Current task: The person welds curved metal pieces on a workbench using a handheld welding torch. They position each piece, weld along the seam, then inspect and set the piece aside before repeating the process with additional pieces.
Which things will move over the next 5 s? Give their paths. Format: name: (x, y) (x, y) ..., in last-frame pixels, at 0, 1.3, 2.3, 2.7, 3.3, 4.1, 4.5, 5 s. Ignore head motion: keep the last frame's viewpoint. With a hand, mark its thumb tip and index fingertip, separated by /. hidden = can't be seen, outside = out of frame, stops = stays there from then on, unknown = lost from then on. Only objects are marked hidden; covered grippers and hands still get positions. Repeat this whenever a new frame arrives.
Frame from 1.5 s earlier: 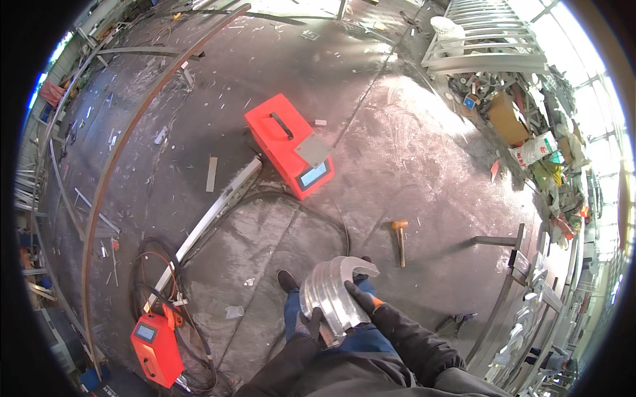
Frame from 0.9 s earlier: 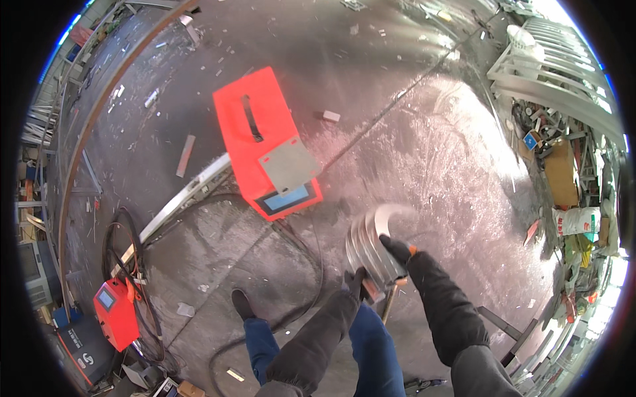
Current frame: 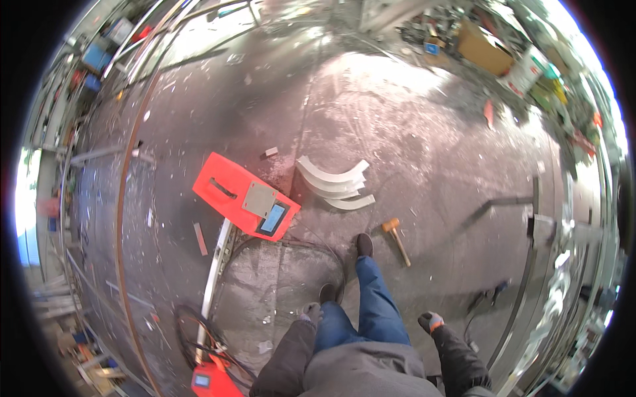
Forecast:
curved square metal tube: hidden (518, 374) (518, 374) (519, 373) (522, 377) (526, 385) (524, 383) (515, 383)
handheld welding torch: hidden outside outside outside outside outside (527, 396) (526, 391)
left hand: (310, 305)/(311, 310) (446, 359)/(442, 355) (497, 366)/(504, 353) (498, 373)/(499, 362) (498, 390)/(494, 386) (508, 391)/outside outside outside
right hand: (417, 319)/(419, 318) outside outside outside outside outside outside outside/(512, 394)

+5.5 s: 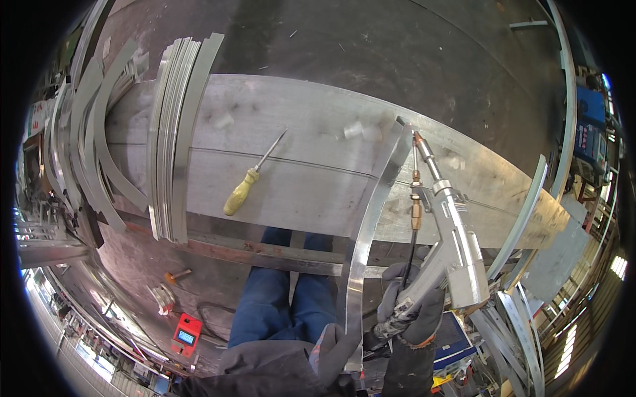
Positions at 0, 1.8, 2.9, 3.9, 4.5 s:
curved square metal tube: (366, 228) outside (370, 255) (339, 217) (341, 221)
handheld welding torch: (454, 236) (504, 241) (504, 241) (469, 219) (427, 211)
left hand: (353, 357)/(350, 340) (313, 282)/(310, 232) (313, 319)/(325, 322) (342, 285)/(361, 295) (347, 299)/(361, 324)

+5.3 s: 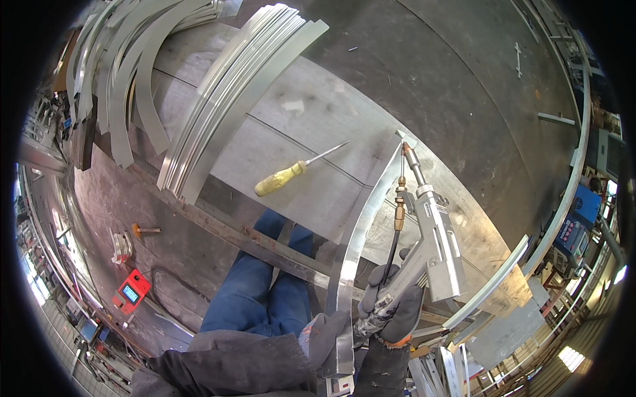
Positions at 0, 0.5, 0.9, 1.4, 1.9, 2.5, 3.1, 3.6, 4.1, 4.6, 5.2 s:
curved square metal tube: (355, 238) (355, 239) (354, 240) (355, 240) (355, 241) (356, 243) (355, 244) (354, 248) (354, 248) (353, 249) (347, 193)
handheld welding torch: (434, 238) (433, 236) (433, 237) (428, 241) (426, 248) (421, 255) (420, 262) (416, 270) (412, 277) (407, 284) (422, 284)
left hand: (346, 313)/(353, 337) (347, 312)/(356, 332) (350, 315)/(359, 332) (348, 315)/(358, 329) (334, 316)/(347, 319) (339, 326)/(347, 319) (316, 334)/(327, 324) (322, 333)/(331, 326) (335, 326)/(342, 327) (343, 320)/(348, 327) (361, 288)/(357, 296)
right hand: (421, 286)/(406, 252) (421, 285)/(406, 252) (419, 284)/(404, 253) (412, 289)/(399, 256) (409, 294)/(398, 263) (404, 302)/(390, 273) (403, 309)/(386, 289) (395, 316)/(383, 290) (393, 320)/(380, 300) (390, 325)/(365, 319) (416, 326)/(363, 316)

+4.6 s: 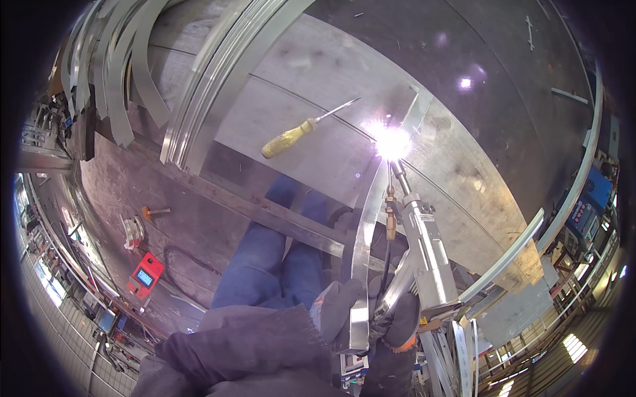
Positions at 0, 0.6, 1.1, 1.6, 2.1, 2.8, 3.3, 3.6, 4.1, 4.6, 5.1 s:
curved square metal tube: (369, 213) (360, 156) stops
handheld welding torch: (425, 252) (448, 252) (440, 239) (439, 235) (437, 234) (431, 243) (426, 251) (424, 254) (420, 260) (416, 265) (415, 271)
left hand: (359, 291)/(364, 298) (377, 256)/(372, 265) (375, 268)/(381, 265) (376, 267)/(383, 264) (379, 269)/(385, 270) (377, 272)/(380, 268) (377, 256)/(383, 266) (376, 256)/(381, 270) (374, 261)/(373, 269) (372, 259)/(370, 276) (368, 259)/(367, 271)
right hand: (408, 296)/(382, 289) (437, 297)/(381, 286) (430, 286)/(394, 251) (427, 282)/(394, 245) (431, 282)/(389, 253) (419, 289)/(367, 283) (418, 293)/(368, 288) (417, 297)/(373, 281) (410, 303)/(383, 273) (410, 309)/(382, 278) (410, 314)/(381, 282)

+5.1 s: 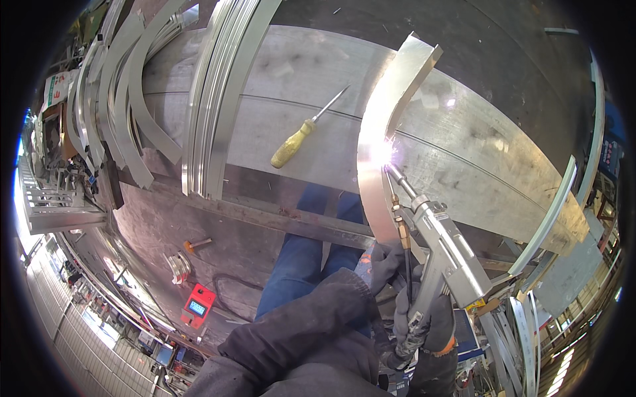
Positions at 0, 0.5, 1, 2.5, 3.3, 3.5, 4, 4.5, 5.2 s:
curved square metal tube: (373, 143) (372, 142) (373, 142) (365, 164) (359, 188) stops
handheld welding torch: (448, 250) (448, 256) (449, 263) (455, 267) (468, 190) (459, 186) (455, 184) (454, 184) (450, 187)
left hand: (402, 247)/(404, 261) (404, 245)/(406, 262) (402, 243)/(403, 266) (347, 244)/(368, 264) (354, 274)/(389, 277) (345, 276)/(388, 272) (349, 277)/(391, 272) (347, 280)/(392, 278) (344, 282)/(384, 275)
right hand: (448, 299)/(416, 270) (449, 307)/(418, 277) (449, 308)/(418, 282) (451, 318)/(399, 311) (464, 252)/(415, 235) (452, 248)/(420, 209) (446, 245)/(416, 210) stops

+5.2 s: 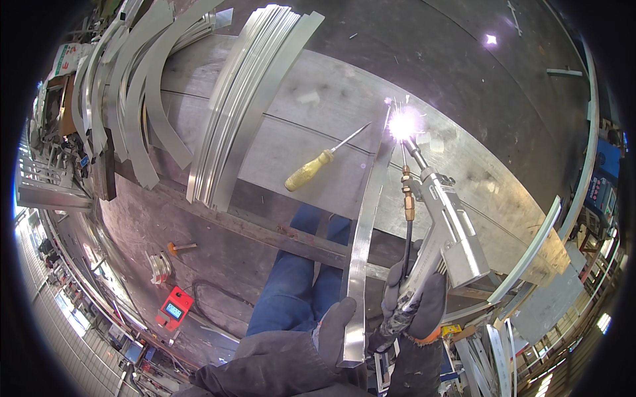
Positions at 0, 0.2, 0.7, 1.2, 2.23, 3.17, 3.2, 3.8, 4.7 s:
curved square metal tube: (365, 218) (365, 219) (365, 219) (366, 219) (367, 221) (382, 196) stops
handheld welding torch: (449, 226) (446, 229) (441, 236) (444, 257) (435, 246) (457, 255) (458, 252) (458, 228) (451, 235)
left hand: (349, 303)/(384, 298) (353, 301)/(388, 297) (348, 301)/(387, 296) (354, 299)/(392, 299) (354, 302)/(377, 301) (368, 274)/(405, 273) (373, 268)/(411, 268) (365, 269)/(397, 269) (364, 267)/(387, 279)
right hand: (441, 276)/(415, 246) (440, 278)/(416, 249) (432, 285)/(408, 258) (436, 303)/(390, 304) (424, 292)/(386, 295) (448, 305)/(400, 301) (451, 302)/(401, 299) (449, 274)/(403, 278) (441, 279)/(417, 254)

